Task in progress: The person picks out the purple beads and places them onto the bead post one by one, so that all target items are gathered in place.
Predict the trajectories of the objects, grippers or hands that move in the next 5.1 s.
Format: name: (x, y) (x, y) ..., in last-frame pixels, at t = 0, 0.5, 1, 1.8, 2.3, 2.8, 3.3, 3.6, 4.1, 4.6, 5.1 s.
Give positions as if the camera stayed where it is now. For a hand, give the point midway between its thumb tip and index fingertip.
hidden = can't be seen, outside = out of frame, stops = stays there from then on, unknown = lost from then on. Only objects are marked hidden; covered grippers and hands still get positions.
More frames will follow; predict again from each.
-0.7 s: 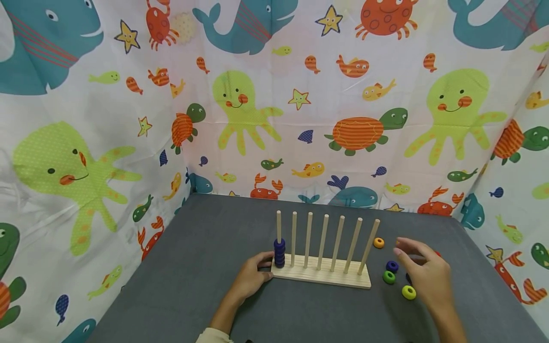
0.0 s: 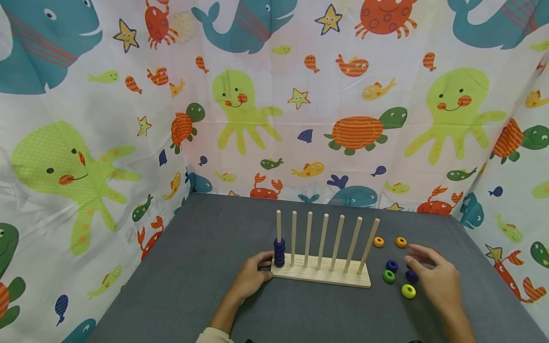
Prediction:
purple bead: (412, 276) (412, 276) (412, 276) (411, 275) (412, 271) (409, 264) (403, 256) (403, 250) (403, 238) (396, 228) (375, 220)
right hand: (407, 249) (413, 257) (410, 263) (407, 268) (408, 264) (405, 260) (400, 251) (401, 246) (402, 234) (395, 227) (376, 220)

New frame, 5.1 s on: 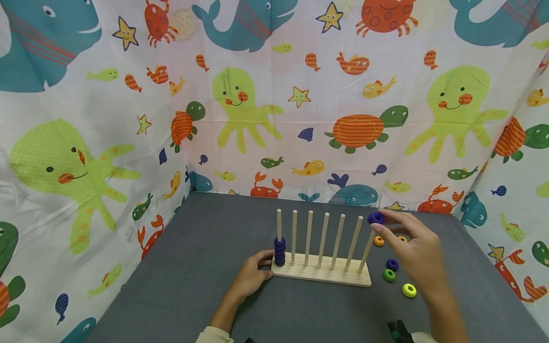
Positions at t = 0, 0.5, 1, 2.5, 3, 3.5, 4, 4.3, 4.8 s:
purple bead: (376, 219) (354, 216) (333, 214) (287, 210) (282, 210) (280, 212) (280, 236) stops
right hand: (377, 219) (355, 216) (336, 215) (289, 210) (284, 209) (282, 208) (290, 207) (303, 208) (340, 211)

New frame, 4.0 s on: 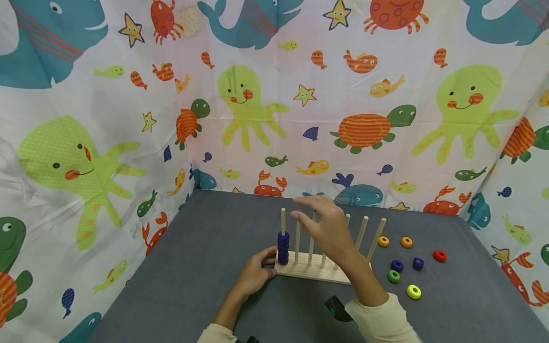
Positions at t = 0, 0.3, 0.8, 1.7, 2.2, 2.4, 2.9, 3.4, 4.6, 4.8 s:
right hand: (295, 207) (309, 208) (346, 212) (397, 223) (409, 225) (412, 228) (419, 239) (419, 249) (415, 259) (415, 256)

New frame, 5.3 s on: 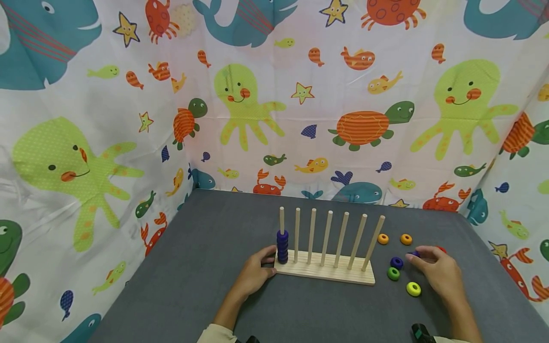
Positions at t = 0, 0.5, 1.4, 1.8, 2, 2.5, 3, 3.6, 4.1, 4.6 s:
purple bead: (413, 254) (410, 247) (399, 230) (402, 223) (401, 218) (394, 210) (368, 210) (339, 212) (319, 211) (304, 209)
right hand: (412, 249) (407, 243) (397, 226) (400, 220) (401, 216) (392, 210) (369, 212) (342, 214) (323, 213) (307, 211)

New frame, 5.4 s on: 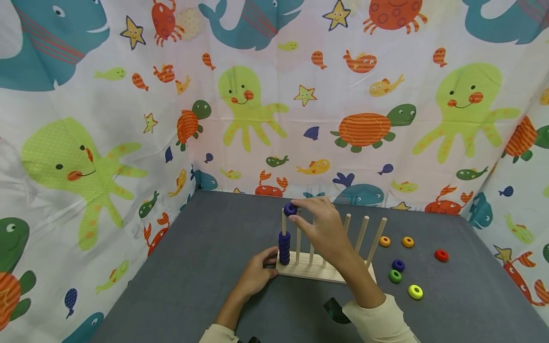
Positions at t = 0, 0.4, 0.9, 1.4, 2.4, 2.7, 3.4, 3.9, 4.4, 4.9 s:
purple bead: (290, 210) (285, 209) (285, 209) (284, 230) stops
right hand: (292, 210) (286, 209) (287, 209) (288, 209) (340, 215) (360, 220) (395, 232) (405, 239) (403, 251) (401, 259)

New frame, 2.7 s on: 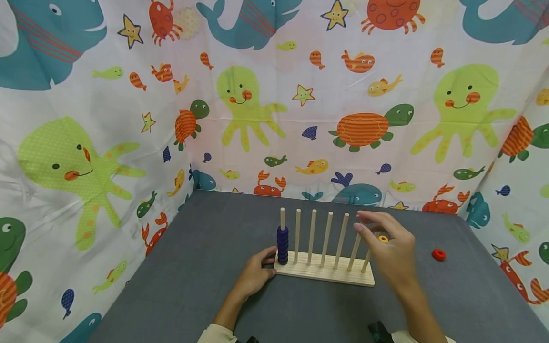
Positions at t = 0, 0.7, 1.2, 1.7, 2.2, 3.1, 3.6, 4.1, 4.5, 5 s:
purple bead: (396, 265) (396, 265) (396, 265) (396, 265) (396, 265) (396, 267) (398, 264) (399, 259) (399, 250) (400, 239)
right hand: (358, 219) (392, 231) (402, 238) (400, 250) (399, 258) (395, 263) (397, 259) (398, 253) (399, 247) (399, 235)

